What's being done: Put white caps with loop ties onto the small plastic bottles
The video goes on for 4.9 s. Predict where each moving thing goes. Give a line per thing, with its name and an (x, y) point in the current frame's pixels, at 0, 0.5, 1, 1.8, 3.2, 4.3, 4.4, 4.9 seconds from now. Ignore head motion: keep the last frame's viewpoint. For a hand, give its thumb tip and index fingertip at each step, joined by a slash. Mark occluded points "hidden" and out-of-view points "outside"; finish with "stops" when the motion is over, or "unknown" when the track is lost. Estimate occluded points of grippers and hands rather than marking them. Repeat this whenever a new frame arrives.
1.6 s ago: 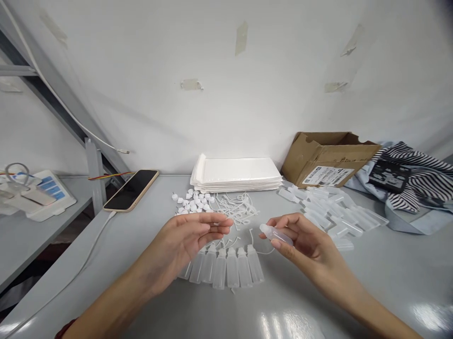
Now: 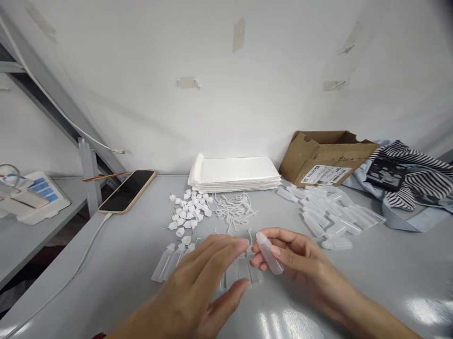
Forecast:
small translucent plastic bottle: (270, 253) (260, 285) (256, 278) (271, 258) (270, 266) stops
small translucent plastic bottle: hidden hidden hidden hidden (314, 222) (281, 224) (276, 231) (271, 243)
white loop tie: (251, 247) (269, 261) (271, 249) hidden (278, 247) (278, 247) (278, 247) hidden
white loop tie: hidden hidden hidden hidden hidden (232, 192) (238, 198) (249, 217)
left hand: (241, 280)/(255, 250) (267, 300)/(264, 256) (251, 289)/(261, 255) (264, 275)/(269, 232) (222, 231)/(248, 228) (229, 189)/(234, 188) (236, 198)/(239, 198) (254, 236)/(268, 236)
right hand: (268, 246)/(256, 242) (259, 266)/(244, 263) (262, 272)/(243, 261) (278, 241)/(268, 247) (318, 222)/(316, 222) (280, 229)/(277, 216) (277, 236)/(274, 224) (273, 251)/(270, 229)

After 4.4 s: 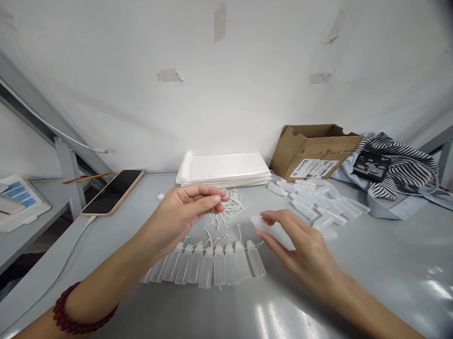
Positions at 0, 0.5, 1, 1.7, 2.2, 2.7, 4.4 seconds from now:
small translucent plastic bottle: (263, 226) (257, 239) (255, 235) (260, 236) (257, 241) (266, 245) (267, 263)
white loop tie: (224, 195) (234, 213) (248, 236) (255, 199) (274, 216) (282, 213) (269, 236)
left hand: (221, 194)/(225, 195) (240, 233)/(253, 231) (243, 229)/(255, 228) (255, 250)/(252, 212) (255, 257)/(260, 228) (264, 263)/(272, 231) (210, 219)/(211, 230)
right hand: (264, 231)/(262, 219) (259, 246)/(256, 225) (261, 245)/(251, 223) (263, 230)/(250, 220) (260, 232)/(247, 228) (272, 216)/(268, 202) (347, 234)/(325, 234)

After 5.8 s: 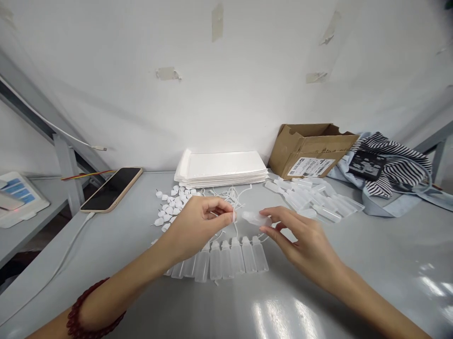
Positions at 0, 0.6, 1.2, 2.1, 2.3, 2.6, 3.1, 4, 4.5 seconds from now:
small translucent plastic bottle: (256, 219) (253, 227) (256, 228) (255, 228) (253, 227) (253, 228) (255, 226) (262, 232) (256, 231)
white loop tie: (241, 196) (249, 202) (257, 201) (255, 198) (262, 200) (260, 201) (257, 199) (284, 211) (272, 206)
left hand: (235, 214)/(236, 222) (236, 216)/(240, 222) (240, 220)/(252, 223) (242, 218)/(240, 203) (246, 221)/(243, 209) (249, 225)/(245, 218) (249, 221)/(247, 214) (249, 243)/(265, 210) (251, 241)/(259, 209)
right hand: (266, 226)/(260, 218) (256, 234)/(253, 226) (256, 235)/(253, 228) (256, 236)/(253, 229) (255, 237)/(253, 229) (255, 237)/(253, 229) (256, 237)/(255, 229) (254, 250)/(253, 234) (263, 235)/(264, 234)

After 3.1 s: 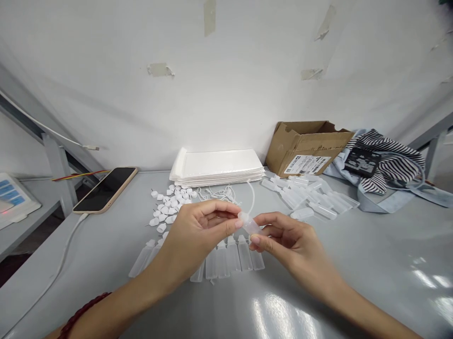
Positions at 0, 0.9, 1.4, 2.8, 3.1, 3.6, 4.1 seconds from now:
small translucent plastic bottle: (250, 225) (258, 231) (251, 230) (269, 251) stops
white loop tie: (253, 198) (280, 209) (268, 205) hidden hidden (275, 232) (275, 232)
left hand: (244, 220)/(242, 213) (244, 242)/(259, 209) (246, 239)/(253, 207) (267, 268)/(265, 237) (268, 268)/(265, 236) (209, 201)/(210, 203) (203, 206)/(202, 218)
right hand: (251, 236)/(251, 228) (249, 249)/(248, 233) (258, 234)/(259, 232) (280, 233)/(272, 245) (281, 235)/(268, 245) (287, 200)/(283, 201) (284, 200)/(278, 196)

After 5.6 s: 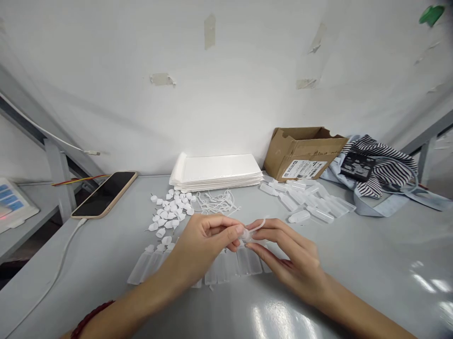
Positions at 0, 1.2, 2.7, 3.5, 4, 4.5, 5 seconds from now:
small translucent plastic bottle: (252, 236) (266, 225) (278, 251) (276, 254) (276, 252) (274, 252) (271, 252)
white loop tie: (258, 226) (272, 225) (275, 225) hidden hidden hidden (277, 228)
left hand: (245, 227)/(248, 238) (246, 241)/(249, 225) (248, 241)/(241, 204) (262, 274)/(262, 237) (269, 269)/(269, 251) (269, 268)/(266, 246) (214, 219)/(217, 229)
right hand: (256, 245)/(252, 242) (262, 226)/(260, 223) (275, 246)/(279, 250) (271, 242)/(273, 246) (284, 265)/(272, 246) (283, 262)/(268, 242) (305, 214)/(298, 209)

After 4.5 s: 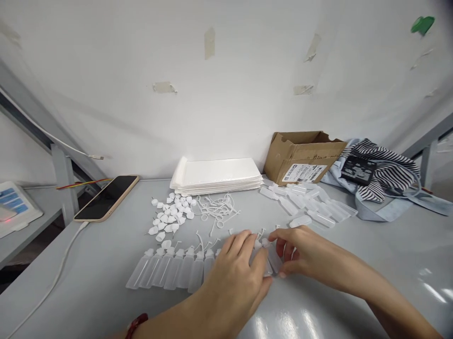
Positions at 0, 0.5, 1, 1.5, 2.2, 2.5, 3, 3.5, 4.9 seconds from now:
small translucent plastic bottle: (300, 221) (300, 221) (300, 223) (238, 240) (230, 268) (229, 271) (230, 287) (237, 275) (228, 286)
white loop tie: hidden hidden (215, 210) (197, 235) (218, 230) (228, 224) (231, 234) (241, 226) (245, 227)
left hand: (269, 273)/(266, 251) (214, 223)/(217, 233) (205, 217)/(210, 225) (204, 233)/(208, 237) (216, 250)/(221, 240) (222, 259)/(227, 250) (226, 266)/(231, 256) (237, 280)/(238, 237) (235, 267)/(234, 240)
right hand: (283, 268)/(268, 247) (305, 218)/(298, 213) (307, 225)/(298, 220) (242, 236)/(237, 228) (236, 259)/(227, 247) (237, 259)/(226, 248) (224, 277)/(227, 266) (229, 265)/(236, 252) (235, 275)/(228, 251)

